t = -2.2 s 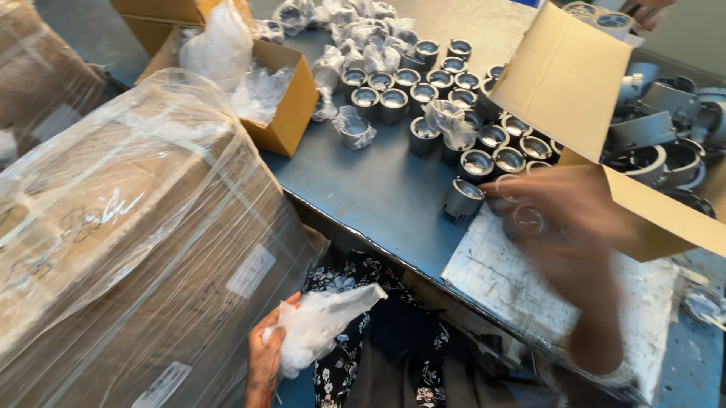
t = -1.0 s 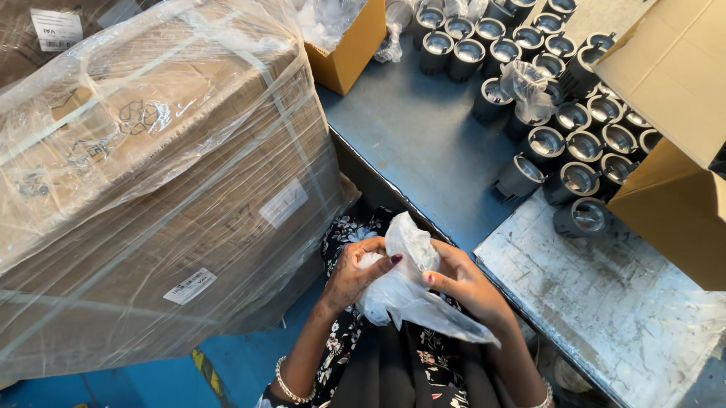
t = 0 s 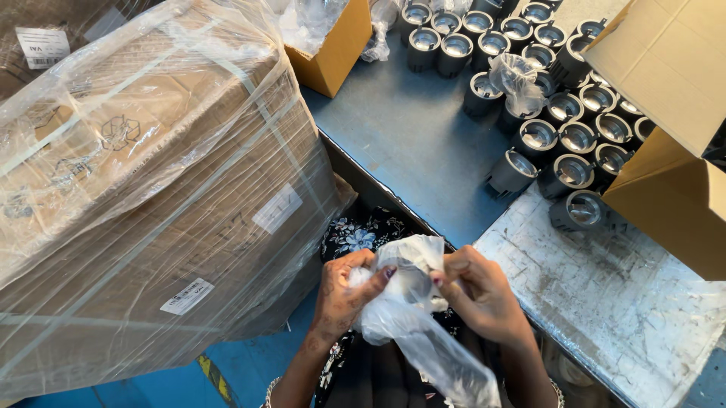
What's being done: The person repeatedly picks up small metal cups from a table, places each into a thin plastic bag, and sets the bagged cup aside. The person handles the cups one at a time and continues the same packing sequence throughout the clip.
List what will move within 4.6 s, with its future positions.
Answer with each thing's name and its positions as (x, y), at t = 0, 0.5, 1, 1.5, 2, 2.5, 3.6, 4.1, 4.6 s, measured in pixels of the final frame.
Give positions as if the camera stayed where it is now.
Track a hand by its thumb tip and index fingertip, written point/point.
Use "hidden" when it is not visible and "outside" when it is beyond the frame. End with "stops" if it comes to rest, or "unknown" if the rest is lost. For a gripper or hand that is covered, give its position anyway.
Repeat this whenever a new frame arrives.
bunch of thin plastic bags: (420, 340) (403, 297) (400, 305) (393, 324) (422, 344) (428, 318) (380, 289) (386, 272) (421, 249)
grey metal cup housing: (406, 278) (380, 248) (392, 257) (428, 300) (450, 316) (541, 343) hidden hidden hidden
left hand: (392, 272)/(383, 276) (360, 241)/(361, 251) (368, 252)/(383, 246) (372, 269)/(375, 265) (386, 276)/(378, 287) (373, 251)/(375, 264) (347, 254)/(342, 272) (367, 226)/(398, 218) (378, 232)/(415, 228)
right hand: (436, 278)/(453, 281) (410, 285)/(417, 270) (451, 230)/(433, 225) (407, 268)/(399, 277) (421, 282)/(427, 283) (541, 368)/(534, 334) unknown

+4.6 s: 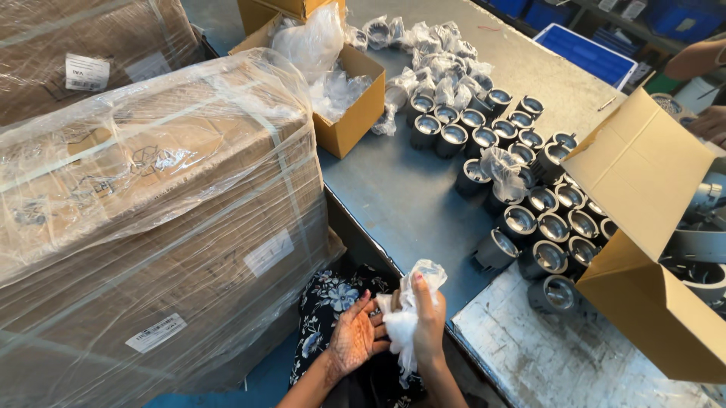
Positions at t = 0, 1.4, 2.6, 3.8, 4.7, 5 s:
bunch of thin plastic bags: (408, 312) (390, 67) (365, 58) stops
small cardboard box of plastic bags: (337, 102) (337, 102) (339, 96) (324, 80) (320, 93) (320, 93)
left hand: (363, 289)/(399, 290) (366, 74)/(343, 61) (345, 83)/(347, 69) (346, 99)/(352, 68) (374, 81)/(348, 49) (366, 95)/(347, 75)
right hand: (419, 277)/(404, 287) (423, 269)/(426, 265) (410, 307)/(414, 297) (427, 304)/(430, 289) (419, 315)/(423, 302) (423, 323)/(427, 311)

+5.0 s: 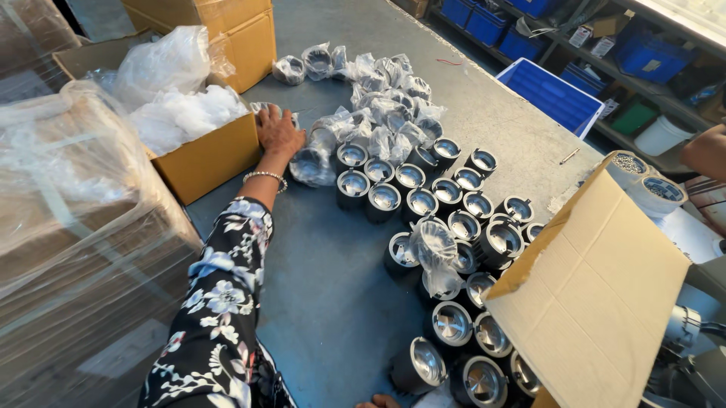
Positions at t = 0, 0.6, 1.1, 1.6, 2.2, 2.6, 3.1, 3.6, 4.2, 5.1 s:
grey metal cup housing: hidden (326, 135) (322, 157) (364, 219) (358, 384) (326, 407) outside outside outside outside
small cup in plastic wrap: (310, 167) (310, 167) (277, 190) (308, 239) (285, 278) stops
crumpled clear plastic bags: hidden hidden hidden hidden (363, 362) (331, 387) (320, 393) outside outside (300, 398)
left hand: (310, 130)/(289, 107) (343, 151)/(323, 117) (337, 161)/(319, 148) (367, 227)/(354, 212) (326, 361)/(345, 358) outside/(315, 377) (297, 399)/(306, 387) (281, 397)/(309, 405) outside outside/(282, 402)
right hand: (362, 401)/(369, 385) (363, 399)/(368, 381) (386, 377)/(389, 363) (381, 387)/(386, 375) (355, 395)/(360, 362) outside/(346, 384) outside/(337, 379) outside outside outside

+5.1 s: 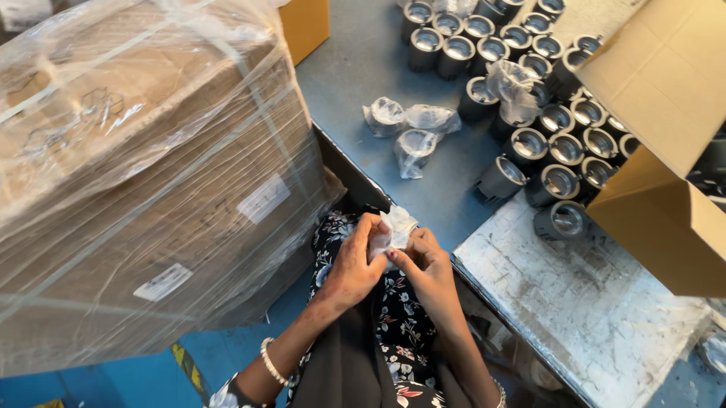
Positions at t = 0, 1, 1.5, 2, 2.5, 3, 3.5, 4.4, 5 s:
grey metal cup housing: (394, 235) (408, 237) (408, 226) (402, 237) (404, 225) (414, 258) outside hidden hidden
crumpled clear plastic bags: (396, 227) (406, 231) (403, 217) (396, 232) (401, 219) (365, 203) (334, 245) (370, 241) (346, 209)
left hand: (384, 252)/(382, 229) (394, 271)/(400, 249) (405, 251)/(407, 237) (381, 266)/(367, 267) (396, 242)/(386, 241) (331, 197)/(332, 210) (320, 213)/(313, 213) (355, 215)/(373, 211) (349, 179)/(345, 189)
right hand: (390, 251)/(394, 254) (433, 238)/(424, 241) (426, 233)/(413, 232) (431, 233)/(413, 237) (428, 228)/(410, 228) (441, 244)/(430, 251) outside (431, 306)/(449, 271) (408, 175)/(407, 153)

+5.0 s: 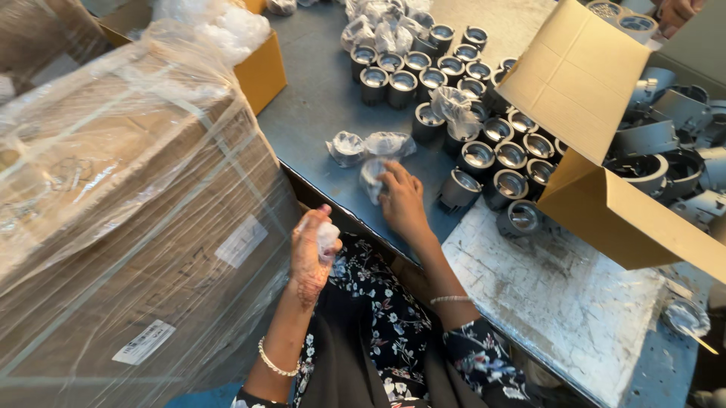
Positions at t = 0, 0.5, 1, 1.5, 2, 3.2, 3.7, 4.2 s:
grey metal cup housing: (377, 175) (375, 231) (371, 250) (371, 254) (373, 258) (397, 280) (471, 231) hidden
crumpled clear plastic bags: (326, 239) (353, 247) (350, 247) (353, 255) (345, 273) (335, 290) (468, 371) (383, 329)
left hand: (323, 209)/(321, 220) (370, 235)/(374, 233) (368, 244)/(357, 236) (363, 249)/(357, 244) (343, 249)/(348, 251) (333, 248)/(326, 268) (435, 350)/(438, 351) (370, 307)/(385, 295)
right hand: (379, 197)/(375, 178) (395, 242)/(393, 219) (374, 259)/(378, 238) (371, 263)/(376, 229) (389, 255)/(385, 239) (408, 301)/(400, 267) (485, 278)/(475, 263) (693, 86)/(708, 53)

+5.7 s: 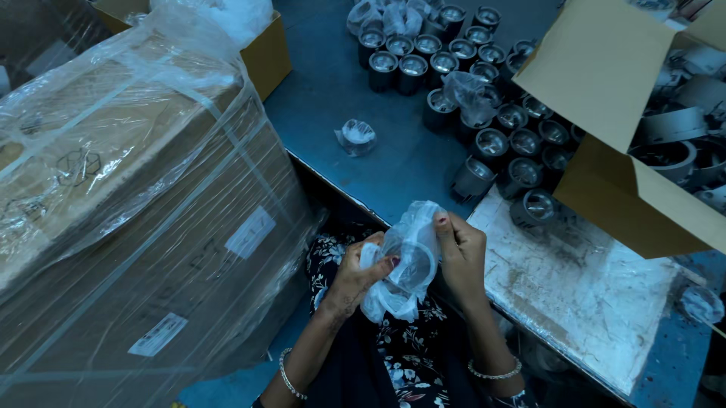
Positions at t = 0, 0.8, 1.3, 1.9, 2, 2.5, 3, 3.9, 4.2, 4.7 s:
grey metal cup housing: (411, 258) (388, 242) (394, 250) (382, 240) (375, 233) (400, 267) (388, 246) (402, 317) (395, 314) (618, 241)
crumpled clear plastic bags: (383, 295) (370, 283) (378, 273) (363, 264) (357, 261) (376, 296) (371, 280) (358, 332) (361, 288) (344, 285)
left hand: (397, 259)/(391, 256) (380, 243)/(375, 244) (395, 263)/(384, 245) (362, 243)/(352, 242) (353, 234)/(346, 239) (391, 262)/(384, 257) (373, 241)/(373, 236) (372, 288)/(385, 284) (359, 263)/(367, 252) (336, 237)/(356, 240)
right hand: (441, 215)/(426, 227) (408, 234)/(412, 233) (390, 251)/(396, 236) (404, 250)/(404, 259) (404, 250)/(404, 262) (418, 236)/(419, 234) (405, 259)/(402, 228) (407, 320)/(394, 309) (408, 332)/(394, 322) (711, 241)/(691, 210)

